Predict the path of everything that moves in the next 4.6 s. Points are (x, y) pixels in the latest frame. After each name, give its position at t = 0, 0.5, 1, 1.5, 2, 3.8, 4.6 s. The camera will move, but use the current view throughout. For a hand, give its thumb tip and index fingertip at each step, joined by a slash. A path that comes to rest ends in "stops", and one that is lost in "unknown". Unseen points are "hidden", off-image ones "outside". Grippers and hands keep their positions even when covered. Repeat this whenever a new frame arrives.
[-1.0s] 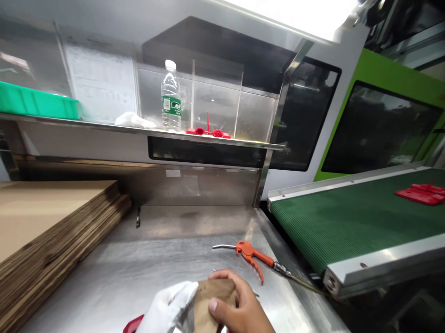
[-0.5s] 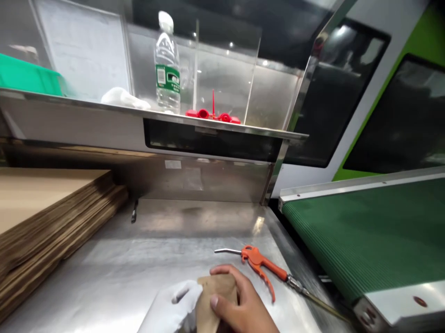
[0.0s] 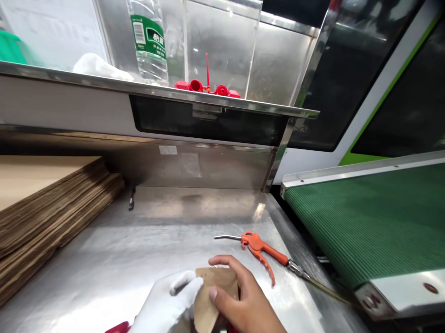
brown paper-wrapped bundle: (212, 294) (211, 294) (210, 295) (211, 295) (212, 292) (115, 221) (128, 211)
right hand: (214, 294)/(212, 264) (214, 294)/(213, 264) (214, 299)/(212, 265) (217, 300)/(212, 266) (210, 298)/(210, 267) (125, 206)/(131, 203) (127, 207)/(134, 207)

